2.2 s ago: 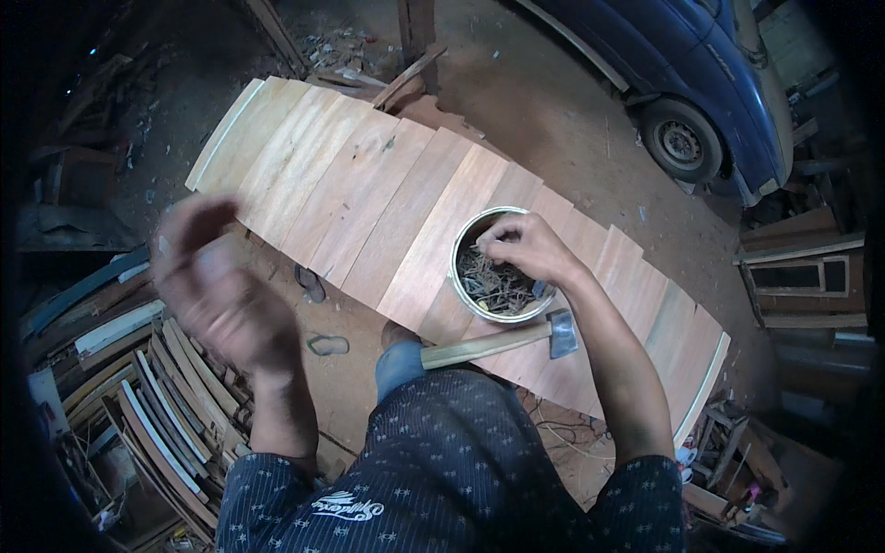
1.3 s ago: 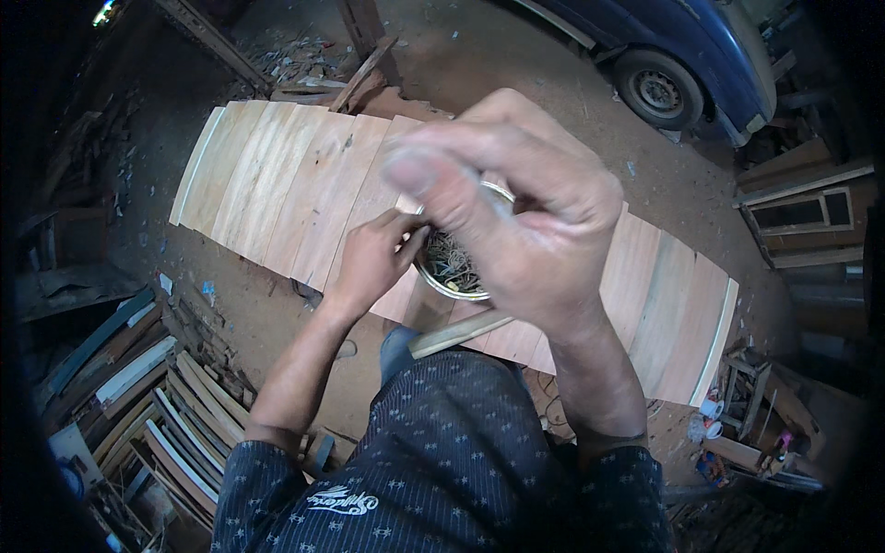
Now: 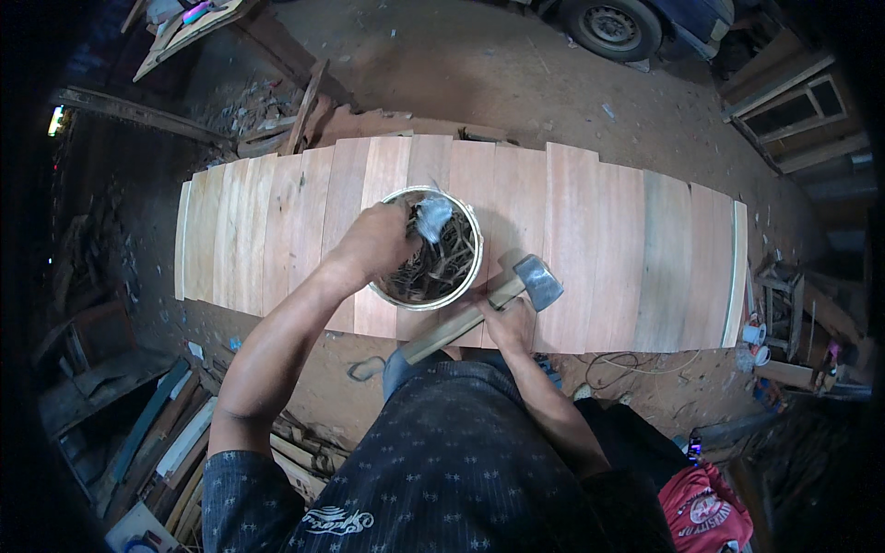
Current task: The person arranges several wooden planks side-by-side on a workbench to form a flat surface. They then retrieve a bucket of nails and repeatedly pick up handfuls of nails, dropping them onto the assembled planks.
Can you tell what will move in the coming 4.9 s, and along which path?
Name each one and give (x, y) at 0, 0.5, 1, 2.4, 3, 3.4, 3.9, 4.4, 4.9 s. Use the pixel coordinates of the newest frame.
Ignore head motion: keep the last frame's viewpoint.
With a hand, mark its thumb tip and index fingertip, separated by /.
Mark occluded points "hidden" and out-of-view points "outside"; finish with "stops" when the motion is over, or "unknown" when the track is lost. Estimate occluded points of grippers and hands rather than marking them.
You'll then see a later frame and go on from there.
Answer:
hatchet with wooden handle: (487, 307) (523, 310) (581, 304) (543, 263) stops
small pale blue plastic bag: (433, 216) (413, 191) stops
left hand: (414, 242)/(405, 226) (381, 236)/(384, 224) (437, 268)/(429, 262) (406, 268)/(406, 252) (422, 274)/(409, 222) (415, 258)/(414, 222) (406, 257)/(409, 223) (409, 257)/(407, 216) (414, 252)/(408, 203)
right hand: (482, 300)/(496, 308) (515, 290)/(531, 283) (575, 318)/(585, 289) (457, 255)/(453, 233) (448, 245)/(449, 233) (451, 238)/(455, 231) (444, 259)/(451, 260) (450, 265)/(457, 262) (436, 248)/(439, 249)

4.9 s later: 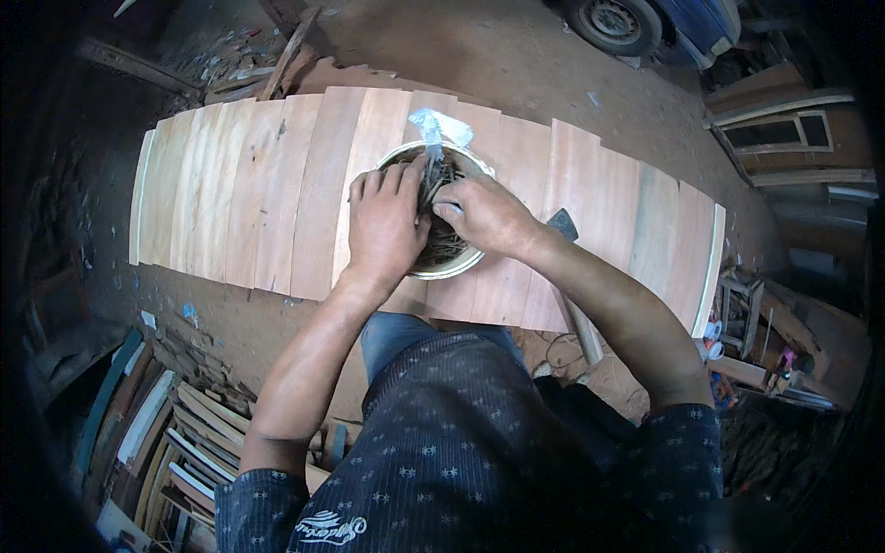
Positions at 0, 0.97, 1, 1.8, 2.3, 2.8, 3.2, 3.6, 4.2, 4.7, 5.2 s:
right hand: (445, 210)/(446, 211) (439, 218)/(440, 218) (440, 219)/(440, 220) (440, 230)/(438, 230) (464, 202)/(459, 200) (462, 246)/(462, 234) (447, 253)/(453, 252) (488, 215)/(495, 218) (455, 244)/(451, 232) (455, 235)/(458, 235) (454, 233)/(460, 233)

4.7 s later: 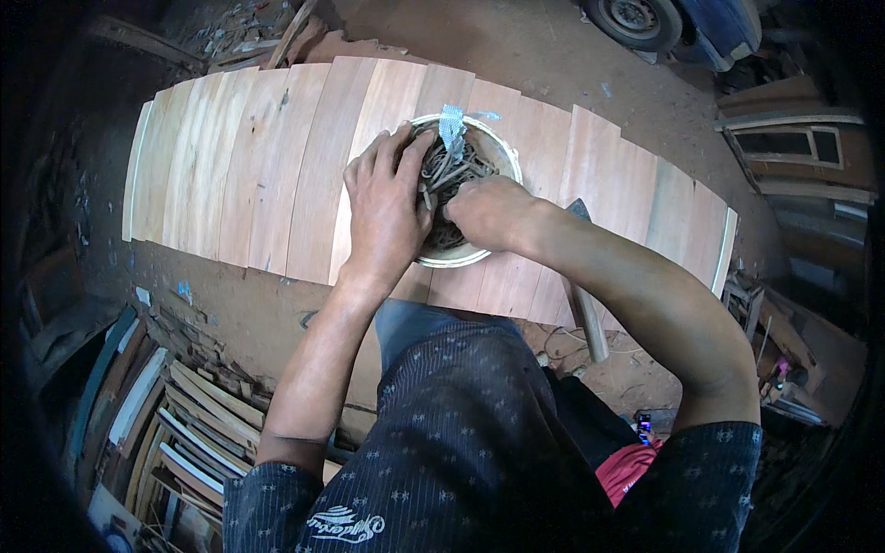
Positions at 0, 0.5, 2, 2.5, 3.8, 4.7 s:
left hand: (423, 194)/(427, 135) (419, 196)/(430, 136) (421, 187)/(434, 131) (429, 191)/(432, 134) (419, 314)/(416, 304) (357, 193)/(347, 165)
right hand: (469, 219)/(472, 220) (469, 217)/(473, 218) (468, 218)/(465, 212) (488, 213)/(497, 206) (520, 327)/(506, 328) (480, 208)/(467, 193)

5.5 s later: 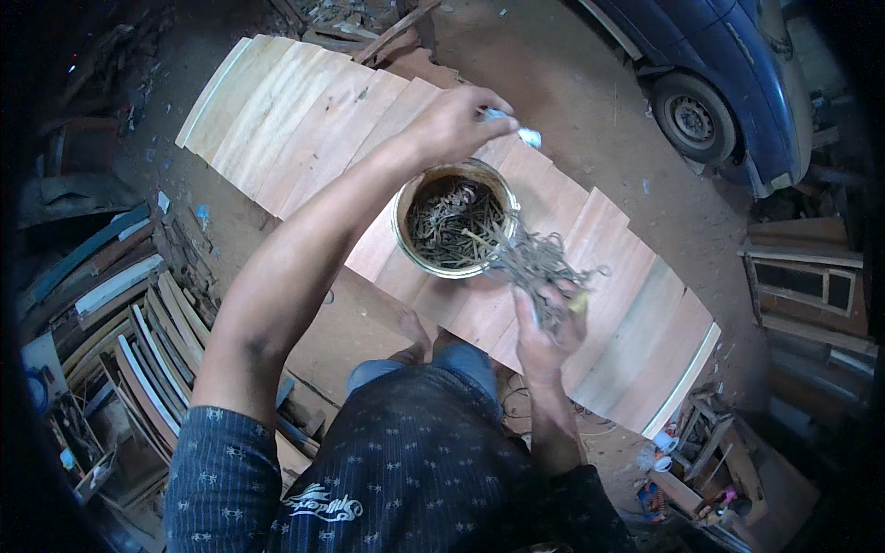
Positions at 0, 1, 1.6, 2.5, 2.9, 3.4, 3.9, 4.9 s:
small pale blue plastic bag: (517, 130) hidden hidden (424, 235) stops
bunch of rusty nails: (539, 270) (514, 283) (501, 290) stops
left hand: (512, 138)/(500, 125) (478, 202)/(467, 185) (457, 227)/(464, 222) (334, 364)/(336, 350) (302, 394)/(300, 382) (305, 370)/(304, 358) (312, 380)/(309, 369) (307, 372)/(303, 360)
right hand: (519, 295)/(536, 286) (507, 315)/(535, 286) (509, 313)/(535, 288) (441, 183)/(455, 176) (451, 190)/(458, 186) (448, 195)/(448, 186) (461, 214)/(466, 209) (461, 223)/(461, 213)

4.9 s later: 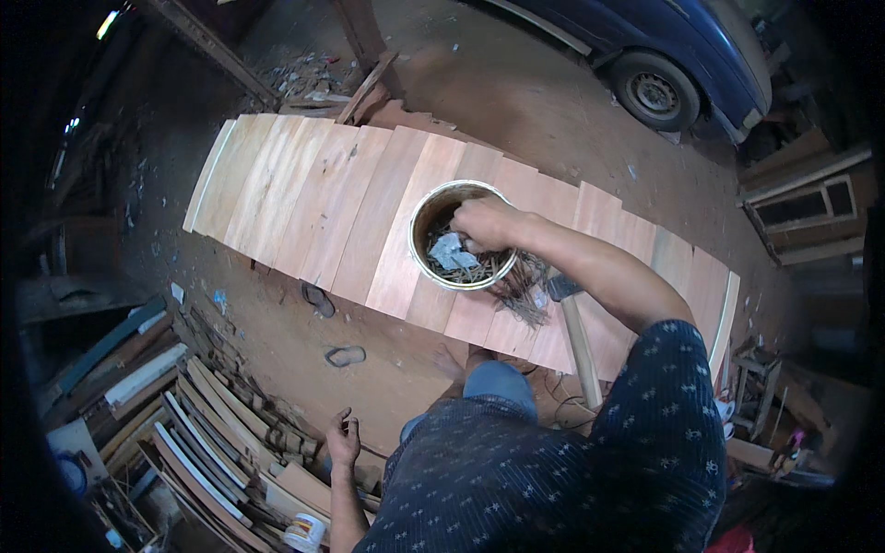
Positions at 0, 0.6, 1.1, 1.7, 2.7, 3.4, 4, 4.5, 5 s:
small pale blue plastic bag: (451, 252) (451, 252) (451, 252) (451, 252) (451, 252) (451, 252) (451, 252) (481, 266) (479, 266)
left hand: (356, 420)/(349, 409) (374, 422)/(367, 411) (383, 423)/(375, 413) (384, 426)/(376, 416) (372, 419)/(364, 408) (400, 347)/(399, 324) (440, 284)/(433, 265) (485, 289)/(477, 272) (479, 300)/(478, 281)
right hand: (471, 243)/(469, 234) (444, 225)/(452, 228) (464, 245)/(468, 241) (459, 242)/(459, 227) (448, 222)/(445, 217) (488, 231)/(484, 236) (488, 255)/(489, 246) (457, 237)/(453, 230) (457, 242)/(453, 233)

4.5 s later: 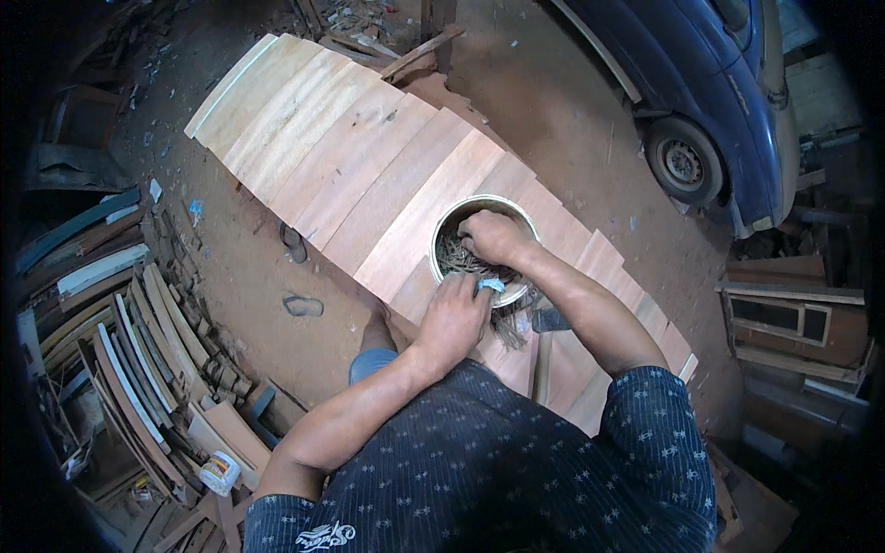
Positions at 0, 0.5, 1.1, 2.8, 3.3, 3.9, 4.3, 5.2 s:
small pale blue plastic bag: (489, 285) (489, 285) (488, 287) (465, 268) stops
left hand: (486, 308)/(484, 289) (478, 317)/(482, 299) (475, 319)/(475, 301) (455, 344)/(455, 328) (409, 351)/(410, 338) (376, 354)/(376, 340) (361, 354)/(359, 340) (370, 349)/(369, 337)
right hand: (469, 243)/(466, 234) (466, 247)/(464, 236) (467, 241)/(469, 239) (517, 268)/(525, 266) (471, 246)/(473, 241) (469, 242)/(474, 239) (473, 248)/(475, 243) (502, 243)/(491, 235)

